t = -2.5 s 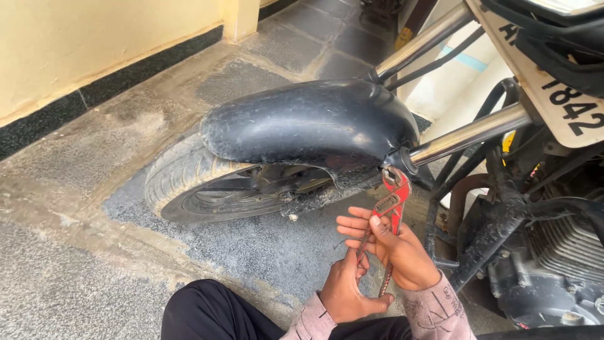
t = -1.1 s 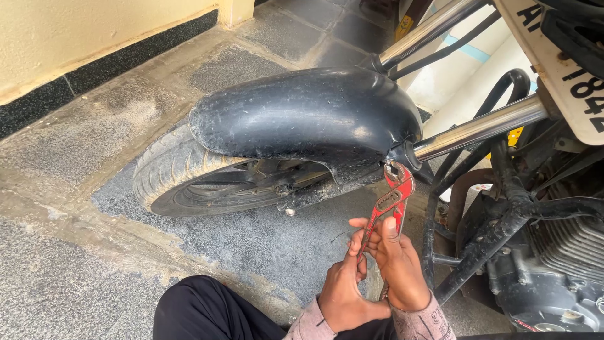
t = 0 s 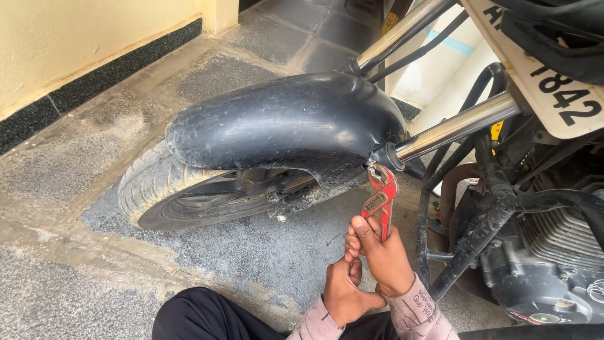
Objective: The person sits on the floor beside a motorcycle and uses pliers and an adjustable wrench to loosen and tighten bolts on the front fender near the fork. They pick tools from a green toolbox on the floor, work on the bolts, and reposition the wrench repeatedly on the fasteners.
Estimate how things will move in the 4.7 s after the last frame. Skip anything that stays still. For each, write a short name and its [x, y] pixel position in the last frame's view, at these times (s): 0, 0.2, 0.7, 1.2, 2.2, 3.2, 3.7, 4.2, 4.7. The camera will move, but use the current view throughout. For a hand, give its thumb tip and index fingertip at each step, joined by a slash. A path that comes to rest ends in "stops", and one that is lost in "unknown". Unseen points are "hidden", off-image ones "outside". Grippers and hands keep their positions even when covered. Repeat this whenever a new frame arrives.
red water pump pliers: [380, 204] [379, 203] [382, 201] [372, 208] [277, 241] [264, 223] [265, 215] [264, 211] [267, 210]
left hand: [386, 298]/[361, 272] [382, 295]/[358, 274] [383, 304]/[352, 279] [378, 304]/[363, 247] [230, 268]/[229, 284] [230, 232]/[236, 246] [249, 240]/[236, 234] [250, 237]/[238, 239] [249, 233]/[228, 236]
right hand: [355, 219]/[352, 234] [356, 219]/[351, 233] [362, 218]/[350, 229] [366, 223]/[346, 222] [276, 267]/[268, 246] [260, 224]/[264, 229] [259, 216]/[261, 212] [256, 211]/[258, 206] [255, 217]/[260, 207]

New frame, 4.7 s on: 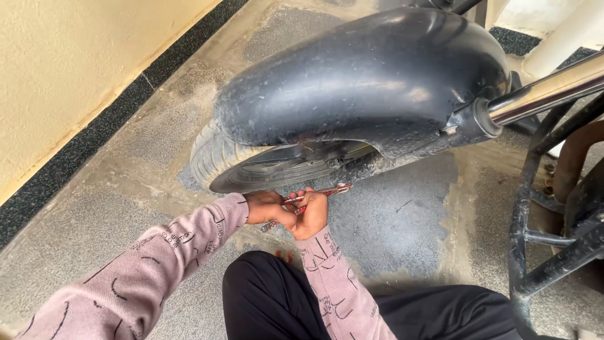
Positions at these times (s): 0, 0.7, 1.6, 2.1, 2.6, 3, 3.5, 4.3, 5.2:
red water pump pliers: [313, 195] [313, 195] [306, 196] [331, 215] [385, 264] [381, 270] [377, 251] [360, 199] [368, 197]
left hand: [292, 225]/[271, 225] [288, 225]/[268, 223] [286, 224]/[264, 221] [305, 245]/[301, 239] [367, 284]/[366, 279] [387, 304]/[376, 286] [378, 298]/[363, 282] [353, 208]/[363, 218] [360, 204]/[370, 218]
right hand: [301, 202]/[307, 190] [302, 200]/[307, 190] [298, 196]/[301, 189] [327, 226]/[313, 211] [378, 268]/[365, 253] [376, 264]/[368, 265] [365, 257]/[355, 265] [350, 193]/[352, 197] [356, 188]/[358, 195]

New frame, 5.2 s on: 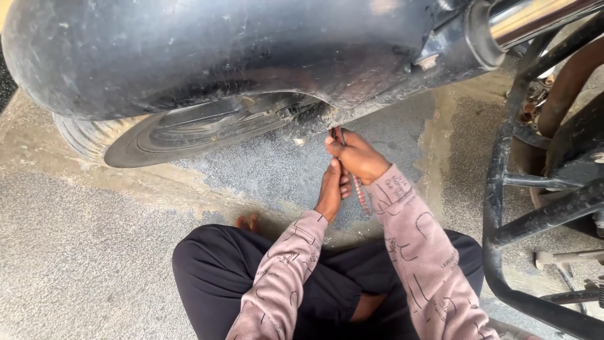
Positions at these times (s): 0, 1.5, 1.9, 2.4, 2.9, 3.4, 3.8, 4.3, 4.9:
left hand: [333, 160]/[345, 174] [365, 201]/[346, 183] [368, 196]/[344, 170] [367, 193]/[339, 153] [367, 187]/[352, 159] [367, 193]/[338, 163] [365, 201]/[340, 165] stops
right hand: [327, 142]/[330, 150] [336, 132]/[340, 150] [325, 149]/[329, 154] [332, 137]/[331, 134] [332, 131]/[336, 140] [327, 146]/[328, 140] [330, 147]/[331, 138] [332, 143]/[331, 140] [329, 144]/[327, 141]

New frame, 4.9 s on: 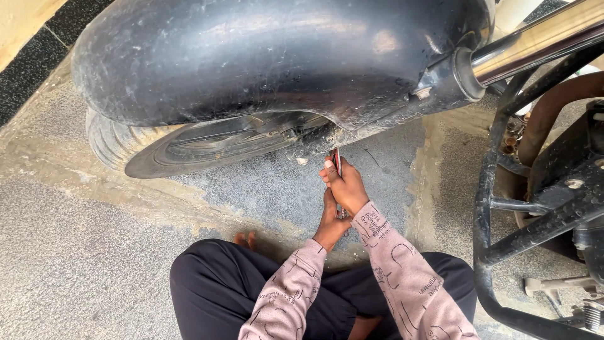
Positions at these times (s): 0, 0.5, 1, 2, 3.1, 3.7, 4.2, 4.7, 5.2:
left hand: [360, 218]/[337, 180] [362, 216]/[338, 179] [361, 219]/[339, 181] [345, 223]/[334, 209] [357, 214]/[344, 191] [357, 218]/[347, 187] [360, 211]/[346, 184] [355, 202]/[344, 199] [353, 218]/[339, 206]
right hand: [327, 163]/[325, 160] [324, 163]/[324, 164] [325, 158]/[326, 169] [324, 164]/[321, 178] [328, 165]/[325, 161] [329, 162]/[330, 164] [327, 160]/[329, 169] [328, 159]/[327, 175] [328, 163]/[326, 177]

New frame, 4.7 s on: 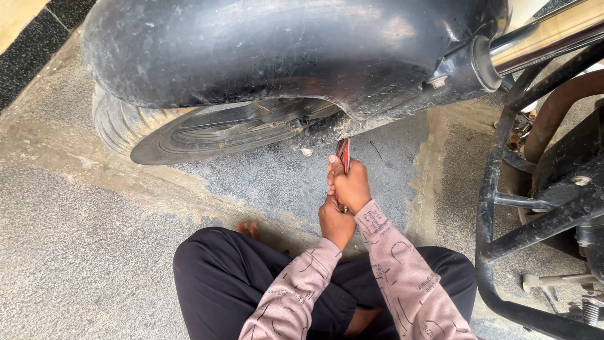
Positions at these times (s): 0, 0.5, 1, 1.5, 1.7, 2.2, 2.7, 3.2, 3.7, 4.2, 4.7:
left hand: [358, 201]/[346, 198] [356, 216]/[342, 205] [357, 209]/[342, 203] [358, 209]/[342, 198] [362, 210]/[343, 200] [368, 211]/[347, 190] [374, 214]/[349, 184] [374, 214]/[348, 185] [376, 213]/[349, 186] [372, 213]/[348, 182] [358, 205]/[339, 195]
right hand: [332, 156]/[330, 172] [332, 160]/[329, 175] [332, 162]/[329, 152] [332, 161]/[330, 152] [331, 161]/[331, 153] [333, 161]/[334, 154] [330, 162]/[332, 167] [332, 159]/[333, 167] [332, 160]/[334, 168] [331, 157]/[331, 169] [330, 159]/[328, 170]

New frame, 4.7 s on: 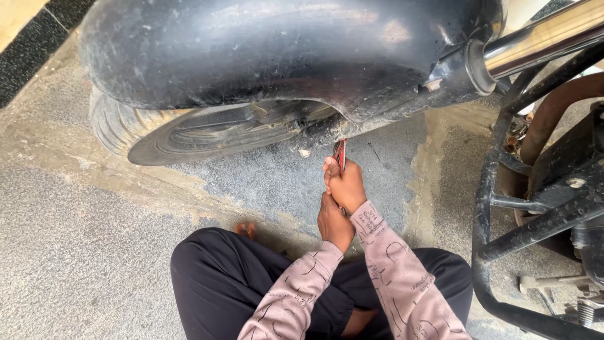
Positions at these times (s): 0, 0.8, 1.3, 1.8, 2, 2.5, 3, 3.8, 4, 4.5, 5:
left hand: [356, 206]/[337, 196] [361, 214]/[340, 205] [362, 215]/[344, 204] [369, 217]/[344, 200] [370, 219]/[344, 194] [371, 220]/[349, 200] [372, 218]/[352, 199] [370, 220]/[354, 186] [370, 218]/[359, 188] [367, 214]/[359, 196] [368, 216]/[358, 190]
right hand: [327, 159]/[326, 171] [339, 155]/[329, 169] [340, 154]/[317, 162] [338, 156]/[324, 152] [338, 157]/[328, 151] [335, 157]/[332, 150] [335, 160]/[328, 161] [329, 159]/[330, 172] [331, 156]/[327, 171] [321, 158]/[324, 164] [332, 153]/[326, 166]

